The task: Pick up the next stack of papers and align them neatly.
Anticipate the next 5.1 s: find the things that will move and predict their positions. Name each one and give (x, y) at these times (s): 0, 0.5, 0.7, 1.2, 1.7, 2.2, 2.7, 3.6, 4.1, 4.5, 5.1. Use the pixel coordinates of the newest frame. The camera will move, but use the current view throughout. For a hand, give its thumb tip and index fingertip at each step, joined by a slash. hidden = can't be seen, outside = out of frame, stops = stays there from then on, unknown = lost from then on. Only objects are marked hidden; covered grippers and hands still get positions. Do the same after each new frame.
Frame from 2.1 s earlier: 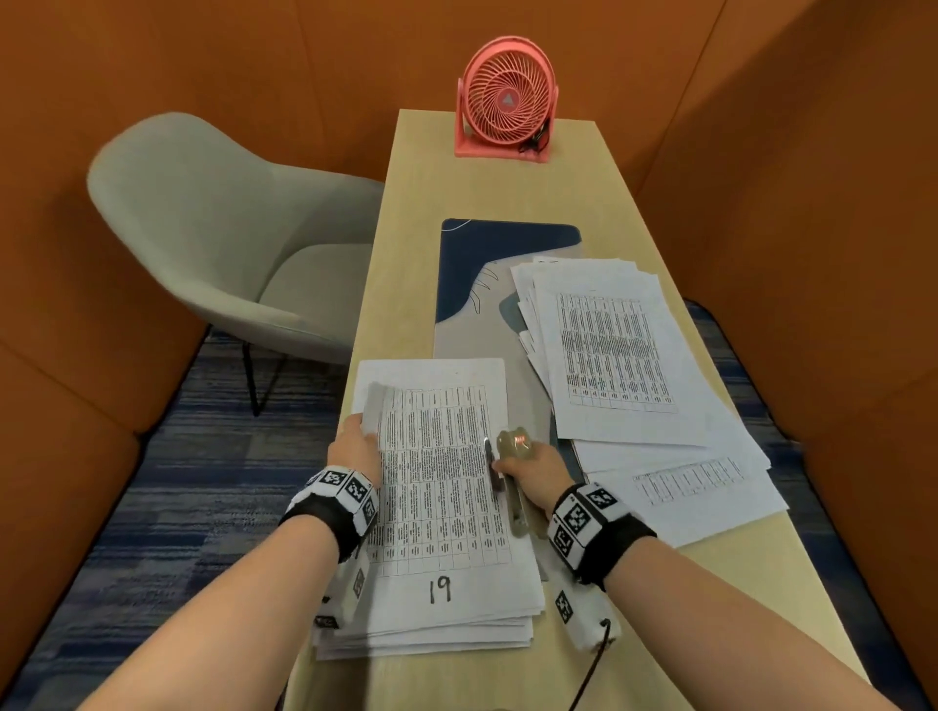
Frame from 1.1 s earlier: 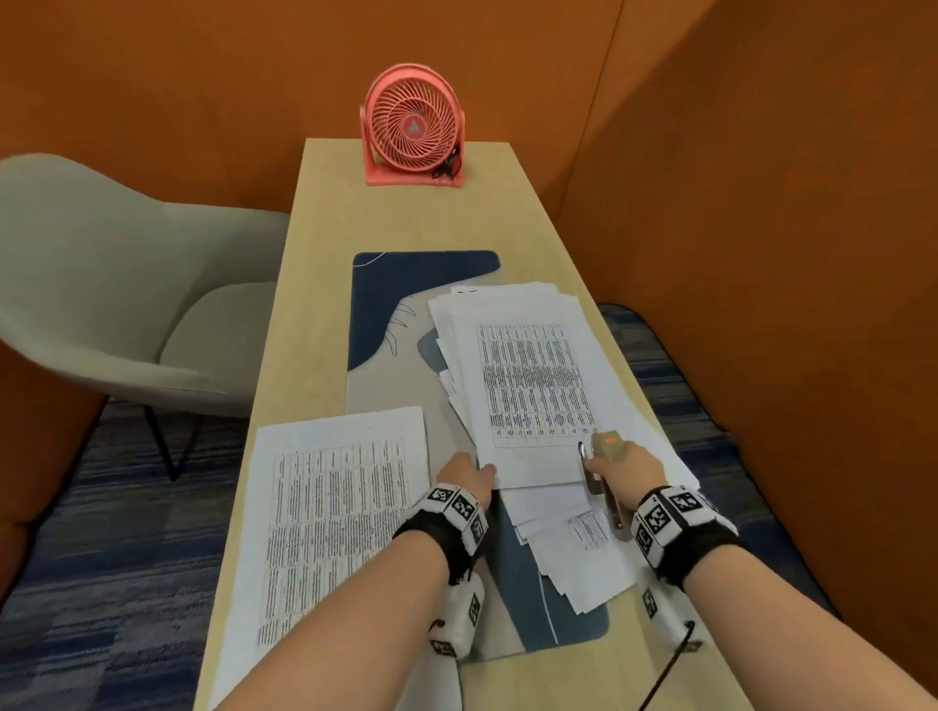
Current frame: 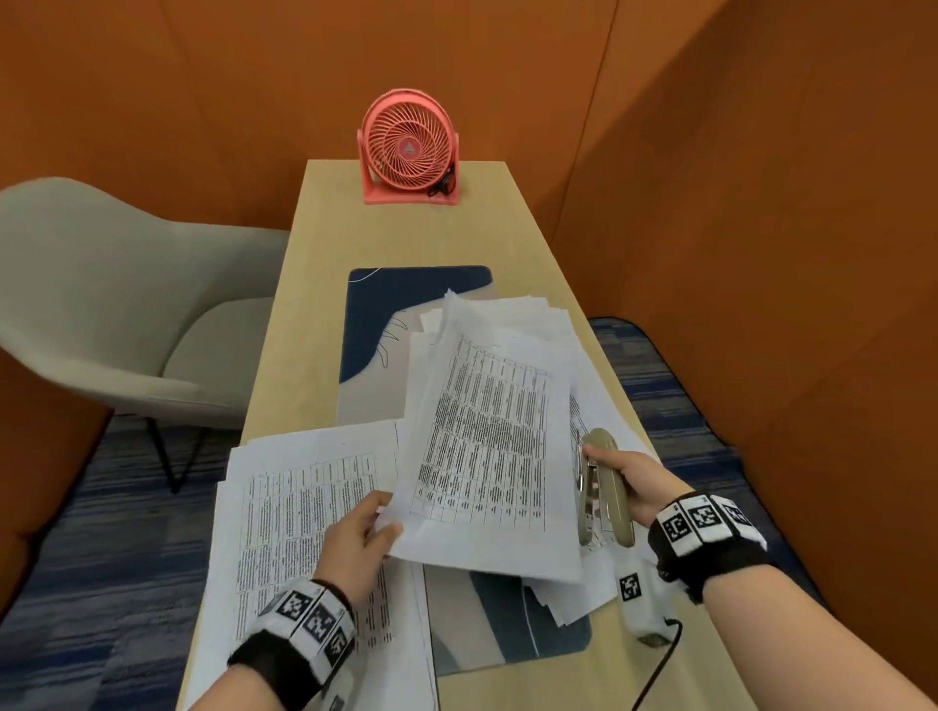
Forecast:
beige stapler: (604, 484) (580, 475) (570, 470) (548, 462) (574, 452) (563, 439) (569, 440) (624, 427) (613, 434) (524, 495) (532, 519)
printed paper set with table: (488, 437) (468, 497) (462, 502) (474, 533) (509, 528) (516, 539) (514, 536) (556, 521) (555, 499) (535, 557) (525, 592)
left hand: (395, 525)/(404, 507) (369, 595)/(375, 575) (369, 588)/(371, 546) (420, 412)/(416, 375) (447, 423)/(439, 428) (459, 452)/(457, 443) (458, 445)/(448, 446) (490, 428)/(499, 418) (483, 416)/(495, 411) (457, 491)/(472, 485) (486, 517)/(490, 529)
right hand: (583, 452)/(573, 464) (559, 443)/(557, 449) (549, 438)/(549, 443) (521, 452)/(527, 431) (545, 446)/(564, 428) (530, 441)/(548, 426) (534, 437)/(555, 422) (591, 418)/(614, 414) (577, 433)/(609, 418) (495, 505)/(525, 491) (490, 532)/(520, 503)

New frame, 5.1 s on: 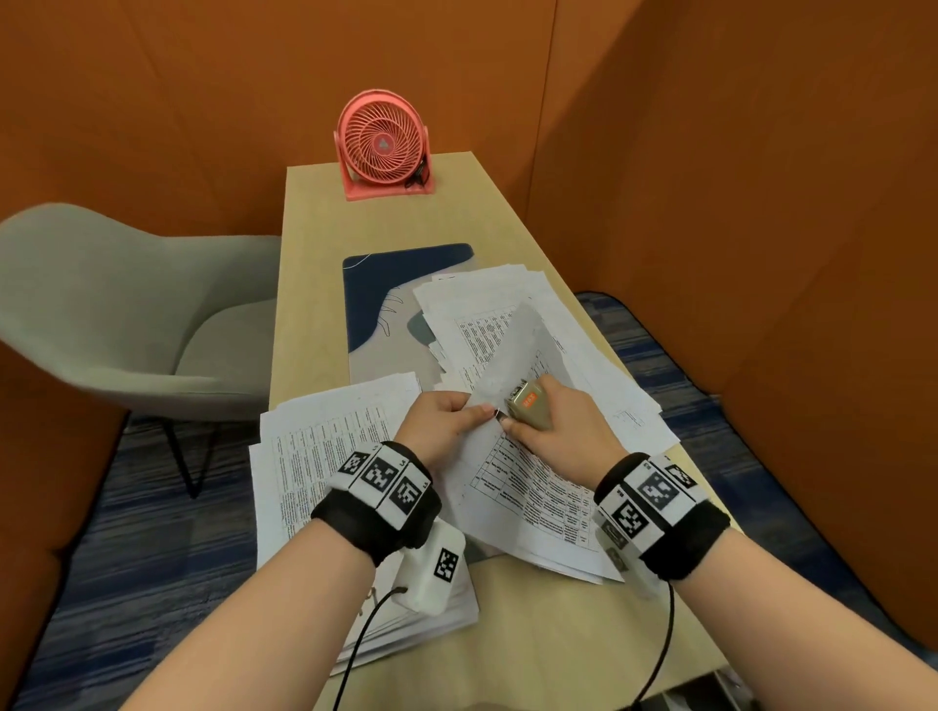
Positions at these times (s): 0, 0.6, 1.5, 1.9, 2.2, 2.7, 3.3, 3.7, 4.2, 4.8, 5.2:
beige stapler: (529, 405) (544, 410) (550, 395) (542, 408) (526, 419) (524, 425) (548, 431) (572, 440) (822, 568) (887, 686) (816, 483)
printed paper set with table: (531, 466) (541, 495) (544, 484) (542, 490) (536, 497) (530, 508) (526, 497) (528, 471) (545, 449) (571, 447) (586, 446)
left hand: (493, 406)/(497, 418) (498, 421)/(507, 429) (512, 421)/(521, 423) (506, 422)/(511, 436) (497, 424)/(496, 436) (491, 418)/(495, 435) (504, 438)/(504, 438) (486, 434)/(491, 427) (487, 419)/(494, 405) (509, 419)/(515, 401) (517, 409)/(529, 385)
right hand: (497, 418)/(519, 397) (511, 430)/(535, 407) (505, 417)/(543, 403) (499, 436)/(531, 416) (490, 438)/(525, 422) (490, 433)/(507, 403) (502, 428)/(523, 415) (527, 431)/(543, 424) (792, 532)/(818, 543) (861, 642)/(893, 686) (778, 462)/(801, 465)

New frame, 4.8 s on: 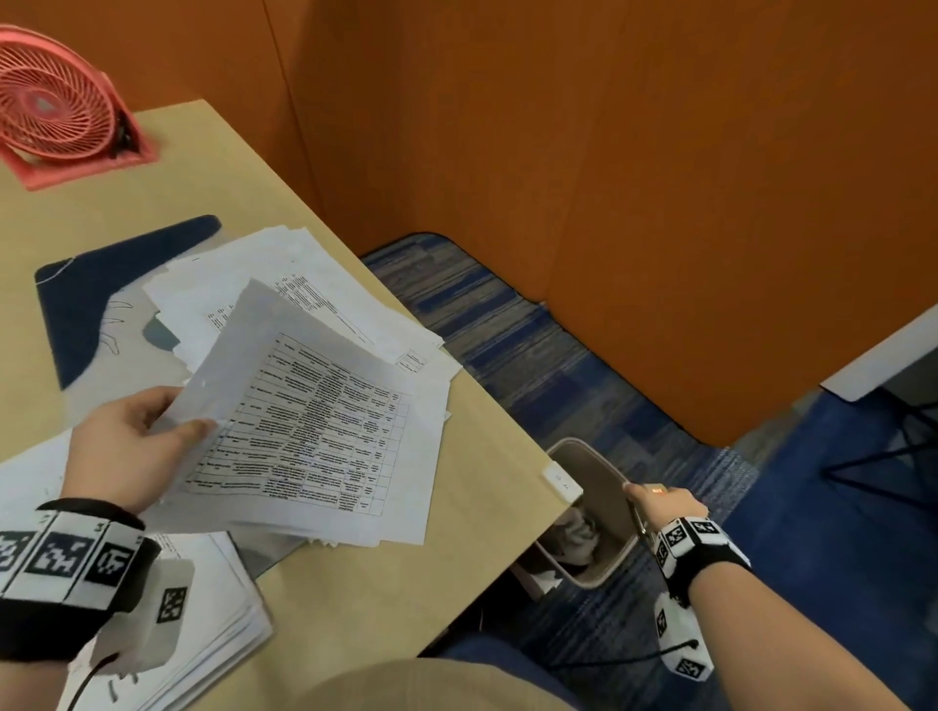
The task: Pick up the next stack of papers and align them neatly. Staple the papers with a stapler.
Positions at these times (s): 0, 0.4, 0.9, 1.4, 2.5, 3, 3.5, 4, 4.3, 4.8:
beige stapler: (645, 509) (545, 373) (299, 334) (325, 327) (309, 335) (302, 286) (272, 289) (265, 285) (233, 304) (137, 369)
printed paper set with table: (305, 422) (300, 421) (256, 453) (261, 442) (263, 447) (249, 424) (258, 440) (247, 438) (212, 464) (79, 548)
left hand: (212, 420)/(212, 397) (196, 409)/(198, 379) (140, 417)/(115, 353) (161, 390)/(149, 340) (185, 396)/(191, 340) (171, 408)/(151, 340) (200, 384)/(197, 340) (162, 391)/(161, 300) (93, 417)/(148, 371) outside
right hand: (622, 484)/(651, 506) (511, 365)/(536, 360) (257, 377)/(261, 337) (276, 352)/(297, 316) (260, 361)/(282, 331) (255, 319)/(275, 286) (227, 320)/(243, 293) (217, 308)/(228, 267) (185, 342)/(197, 309) (59, 382)/(104, 357)

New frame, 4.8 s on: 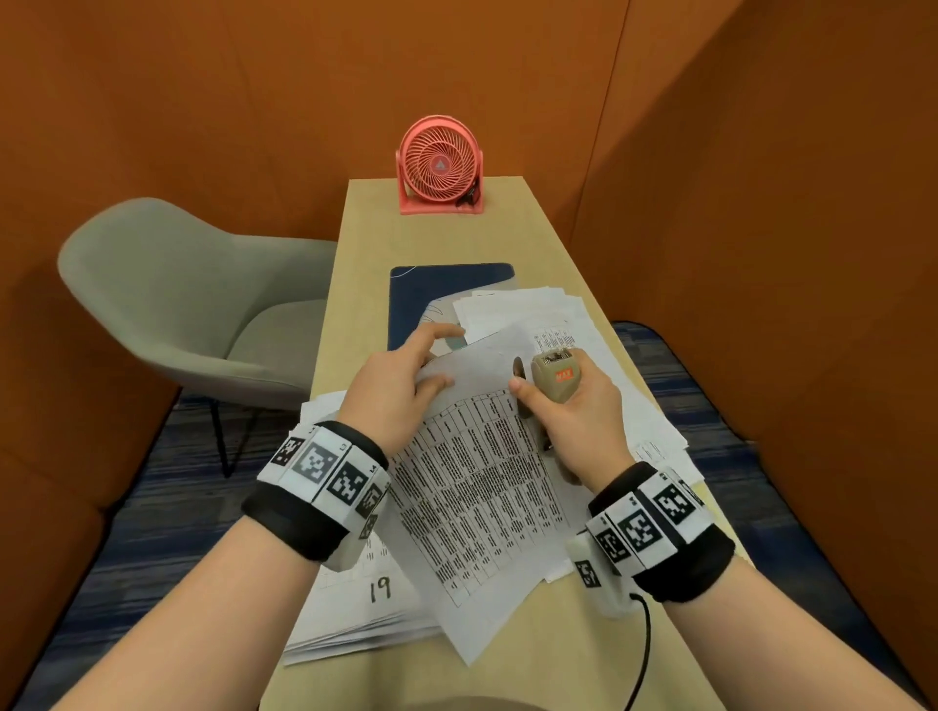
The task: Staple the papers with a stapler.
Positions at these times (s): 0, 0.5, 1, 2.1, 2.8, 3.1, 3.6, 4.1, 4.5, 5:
beige stapler: (554, 384) (525, 381) (523, 360) (501, 373) (540, 318) (505, 365) (489, 360) (492, 360) (500, 363) (477, 284)
printed paper set with table: (472, 487) (429, 470) (389, 401) (397, 406) (412, 439) (405, 451) (418, 448) (417, 445) (418, 448) (420, 459)
left hand: (451, 372)/(463, 337) (404, 380)/(402, 377) (318, 335)/(262, 279) (391, 332)/(373, 262) (427, 356)/(426, 328) (420, 361)/(418, 351) (422, 367)/(426, 341) (408, 355)/(428, 331) (393, 354)/(432, 353) (419, 368)/(450, 372)
right hand: (510, 373)/(536, 367) (485, 349)/(506, 348) (496, 319)/(512, 318) (466, 344)/(484, 339) (520, 248)/(547, 265) (446, 344)/(474, 328) (439, 352)/(466, 345) (437, 333)/(467, 331) (451, 327)/(477, 330) (437, 281)/(468, 233)

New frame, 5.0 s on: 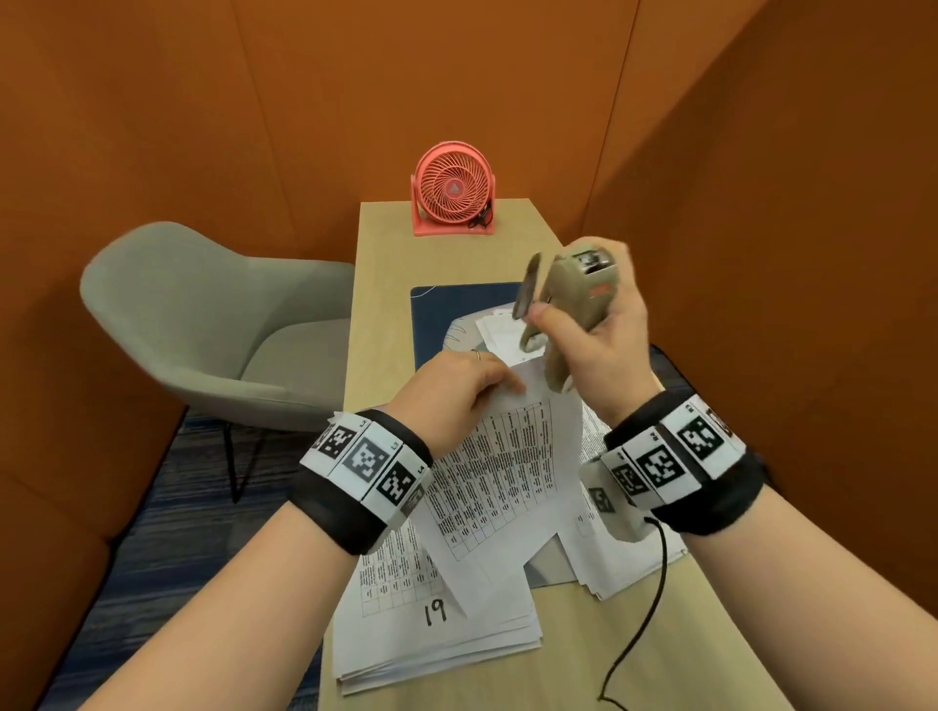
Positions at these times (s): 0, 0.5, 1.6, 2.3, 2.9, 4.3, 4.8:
beige stapler: (573, 305) (557, 327) (562, 400) (476, 483) (487, 488) (650, 462) (654, 443)
printed paper set with table: (495, 476) (506, 483) (476, 430) (423, 517) (429, 515) (407, 532) (407, 532)
thicker printed paper set: (601, 535) (601, 535) (601, 535) (601, 535) (601, 535) (607, 446) (616, 432)
left hand: (491, 386)/(519, 390) (503, 399)/(534, 406) (390, 325)/(372, 272) (351, 500)/(338, 493) (358, 488)/(349, 468) (542, 438)/(502, 434) (539, 437)/(528, 432)
right hand: (531, 303)/(567, 257) (520, 326)/(541, 285) (528, 386)/(539, 381) (447, 471)/(458, 477) (462, 476)/(473, 478) (620, 452)/(638, 459) (625, 426)/(637, 431)

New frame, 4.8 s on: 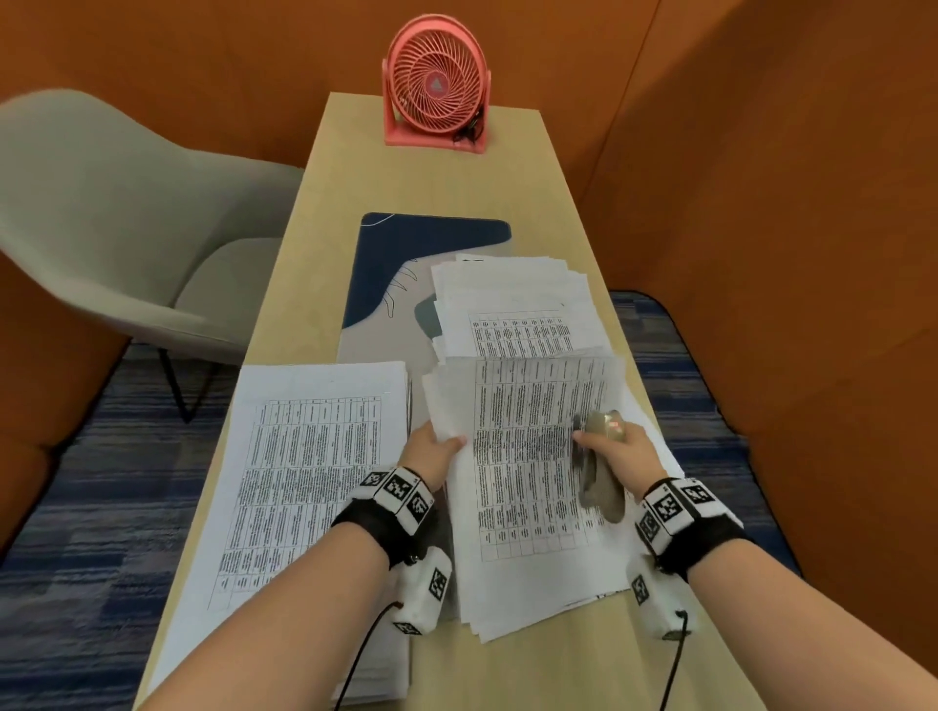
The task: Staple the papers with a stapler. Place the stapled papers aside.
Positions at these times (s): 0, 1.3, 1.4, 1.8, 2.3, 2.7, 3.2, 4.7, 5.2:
beige stapler: (602, 460) (351, 465) (346, 461) (336, 445) (315, 477) (316, 489) (343, 466) outside outside
thicker printed paper set: (531, 472) (272, 576) (262, 575) (241, 564) (226, 579) (226, 578) (247, 576) hidden (404, 550)
left hand: (461, 435)/(455, 423) (307, 446)/(321, 456) (302, 442)/(319, 455) (306, 442)/(315, 460) (309, 457)/(304, 465) (312, 456)/(318, 460) (307, 477)/(308, 468) unknown
right hand: (572, 434)/(585, 441) (313, 469)/(334, 404) (306, 462)/(332, 404) (286, 451)/(328, 397) (270, 487)/(297, 434) (285, 494)/(303, 444) (295, 471)/(329, 422) outside outside

